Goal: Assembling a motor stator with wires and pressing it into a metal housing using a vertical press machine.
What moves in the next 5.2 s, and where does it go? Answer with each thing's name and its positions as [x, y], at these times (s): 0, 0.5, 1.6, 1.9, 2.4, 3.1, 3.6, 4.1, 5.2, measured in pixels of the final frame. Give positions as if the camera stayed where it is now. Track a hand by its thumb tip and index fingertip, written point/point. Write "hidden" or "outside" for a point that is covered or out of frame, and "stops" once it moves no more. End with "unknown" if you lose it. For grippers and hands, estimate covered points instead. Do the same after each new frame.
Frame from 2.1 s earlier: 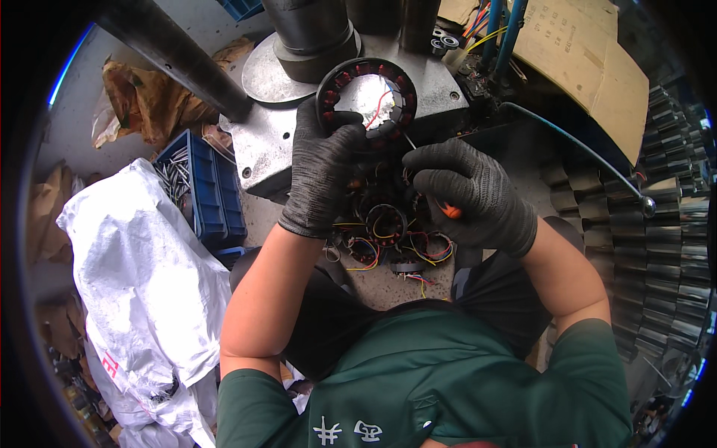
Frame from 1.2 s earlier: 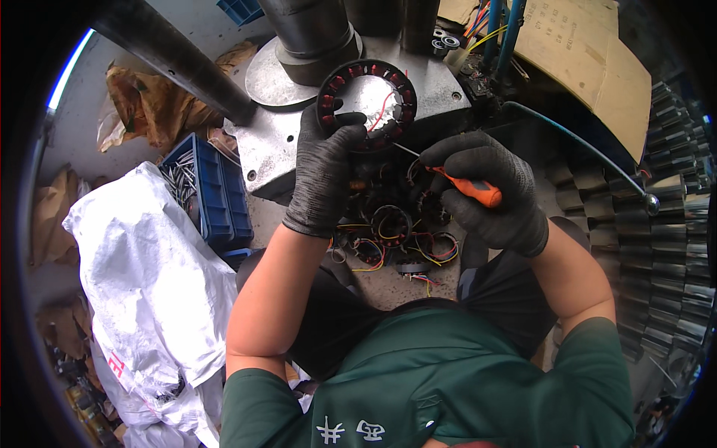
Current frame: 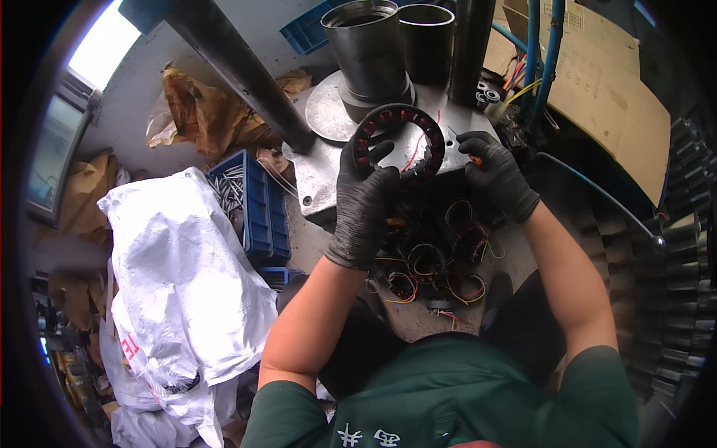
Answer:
wound motor stator with wires: [398, 146] [405, 149] [454, 159] [443, 157] [485, 175] [494, 183] [474, 193] [491, 182] outside
orange-handled screwdriver: [469, 155] [454, 116] stops
left hand: [392, 176]/[372, 131] [405, 183]/[380, 129] [409, 150]/[425, 130] [420, 159]/[422, 148] [467, 219]/[470, 167] [467, 189]/[479, 167] [459, 194]/[461, 180] [477, 237]/[483, 178] [338, 15]/[318, 11]
right hand: [470, 165]/[463, 150] [460, 122]/[459, 102] [485, 177]/[489, 135] [481, 178]/[483, 137] [514, 169]/[478, 143] [532, 155]/[488, 150] [481, 232]/[458, 198] [544, 150]/[486, 139] [458, 254]/[430, 236]

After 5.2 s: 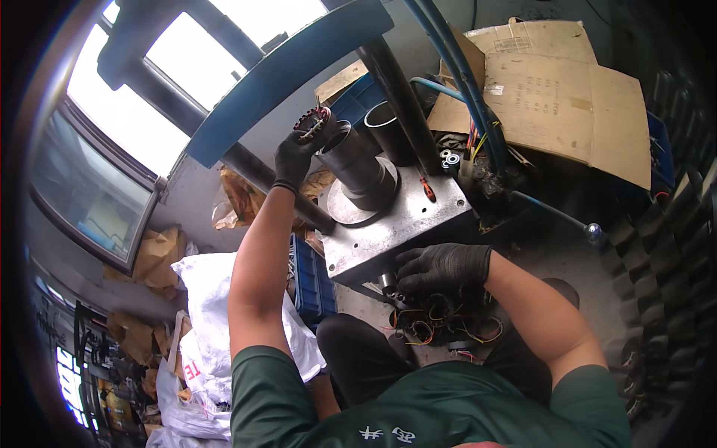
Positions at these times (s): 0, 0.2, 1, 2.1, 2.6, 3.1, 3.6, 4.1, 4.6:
wound motor stator with wires: [315, 127] [334, 127] stops
left hand: [324, 138]/[314, 134] [337, 140]/[326, 134] [339, 143]/[329, 137] [338, 144]/[329, 141] [337, 130]/[322, 119] [320, 107]/[318, 108] [337, 108]/[341, 107] [325, 99]/[327, 102] [324, 120]/[324, 123]
right hand: [407, 285]/[402, 278] [410, 295]/[410, 287] [412, 307]/[420, 288] [419, 306]/[427, 286] [426, 307]/[429, 287] [421, 310]/[422, 288] [422, 305]/[429, 290] [421, 307]/[424, 289] [425, 310]/[426, 290]

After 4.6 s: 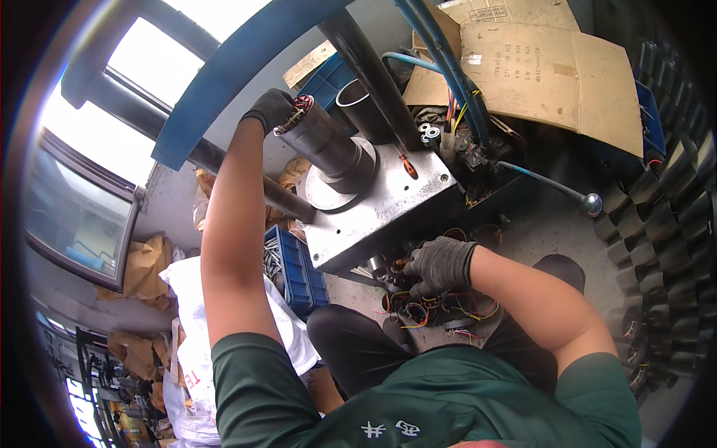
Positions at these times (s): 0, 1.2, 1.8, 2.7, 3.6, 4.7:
shiny steel tube housing: hidden [356, 362] [347, 349] [241, 138] [272, 95] [278, 100]
blue press lever with ball knob: [547, 180] [547, 180] [547, 180] [513, 111] [516, 115] [532, 175]
left hand: [290, 107]/[290, 110] [361, 369]/[348, 362] [358, 358]/[347, 356] [254, 164]/[246, 161] [253, 78]/[251, 94] [255, 77]/[252, 92]
right hand: [415, 296]/[414, 274] [484, 235]/[453, 213] [544, 116]/[533, 96] [481, 43]/[485, 33] [485, 59]/[496, 57] [537, 194]/[532, 175]

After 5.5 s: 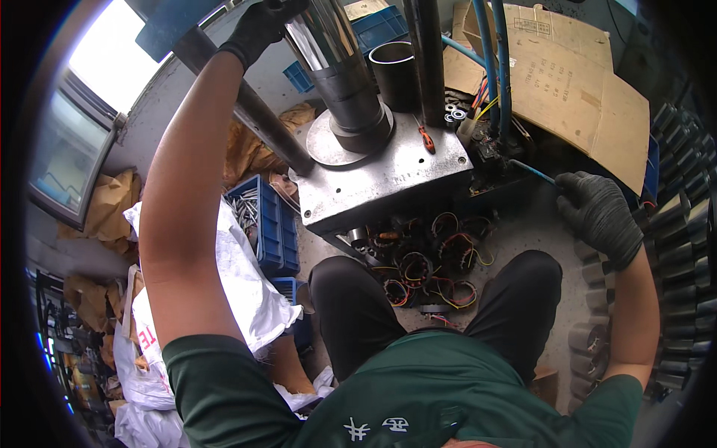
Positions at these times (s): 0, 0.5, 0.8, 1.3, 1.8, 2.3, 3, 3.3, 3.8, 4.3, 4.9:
shiny steel tube housing: [322, 32] [314, 27] [310, 43] stops
blue press lever with ball knob: [549, 179] [552, 192] [546, 203] [548, 200] [547, 199] [549, 200] [552, 144] [548, 168] [545, 201] stops
left hand: [305, 12]/[300, 12] [314, 34]/[268, 18] [365, 167]/[362, 163] [356, 181]/[350, 171] [353, 169]/[348, 163] [369, 155]/[348, 126] [376, 150]/[346, 125] [375, 151]/[346, 125] [376, 150]/[349, 124] [376, 151]/[351, 124] [378, 152]/[356, 126]
right hand: [567, 201]/[564, 183] [576, 243]/[569, 227] [574, 265]/[569, 254] [576, 260]/[570, 249] [576, 263]/[573, 254] [573, 256]/[578, 257] [589, 94]/[593, 92] [590, 171]/[584, 154] [568, 263]/[570, 258] [570, 258]/[577, 258] [569, 255]/[577, 256]

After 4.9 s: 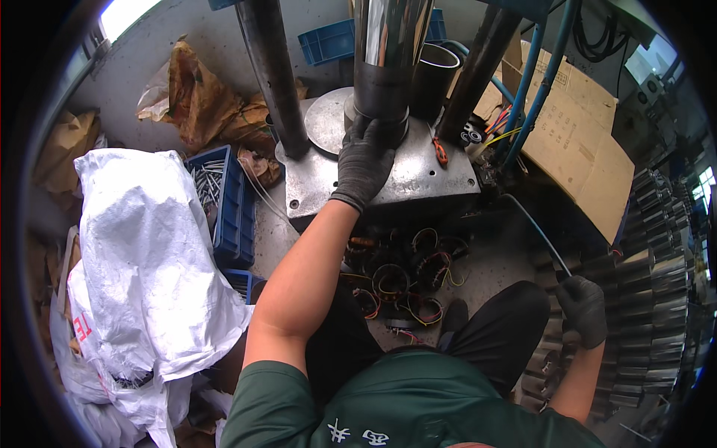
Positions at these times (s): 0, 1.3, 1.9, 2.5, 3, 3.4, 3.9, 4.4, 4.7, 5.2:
blue press lever with ball knob: [543, 236] [548, 235] [548, 233] [549, 233] [548, 228] [549, 230] [548, 230] [576, 172] [567, 168] [566, 167]
left hand: [390, 152]/[374, 117] [390, 152]/[383, 122] [390, 152]/[380, 122] [390, 152]/[382, 121] [391, 151]/[383, 120] [390, 150]/[387, 123] [390, 149]/[383, 121] [388, 188]/[387, 159] [395, 255]/[407, 223] [393, 207]/[385, 172]
right hand: [559, 289]/[566, 291] [567, 293]/[562, 283] [568, 292]/[563, 285] [569, 292]/[563, 283] [572, 292]/[564, 285] [576, 285]/[567, 277] [576, 281]/[568, 271] [610, 120]/[611, 112] [599, 102]/[603, 102] [600, 109]/[602, 108]

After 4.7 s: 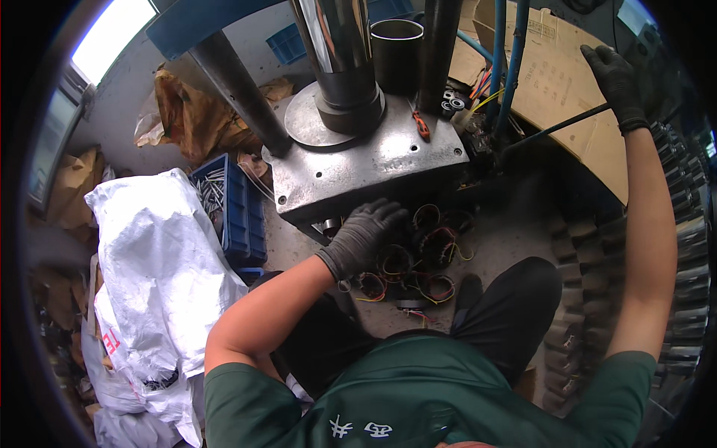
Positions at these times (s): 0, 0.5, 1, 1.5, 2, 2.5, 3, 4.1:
orange-handled screwdriver: [420, 124] [420, 124] [420, 124] [418, 113] [394, 110] stops
shiny steel tube housing: [333, 35] [333, 35] [333, 35] [333, 35] [333, 35] [333, 35] [333, 35] [420, 176]
dark cylindrical press fixture: [350, 101] [350, 101] [350, 101] [350, 101] [350, 101] [350, 101] [350, 101] [355, 116]
blue press lever with ball knob: [563, 124] [563, 124] [558, 125] [558, 127] [558, 126] [562, 156] [562, 189] [562, 189]
left hand: [387, 235]/[395, 202] [381, 188]/[369, 155] [442, 203]/[451, 169] [435, 155]/[431, 131] [414, 142]/[405, 120] [466, 219]/[484, 190] [441, 197]/[448, 176] [340, 127]/[333, 114]
right hand: [584, 46]/[590, 47] [587, 54]/[590, 54] [586, 55]/[589, 57] [585, 58]/[589, 58] [585, 58]/[588, 59] [608, 128]/[609, 126] [484, 92]/[478, 59] [418, 225]/[411, 214]

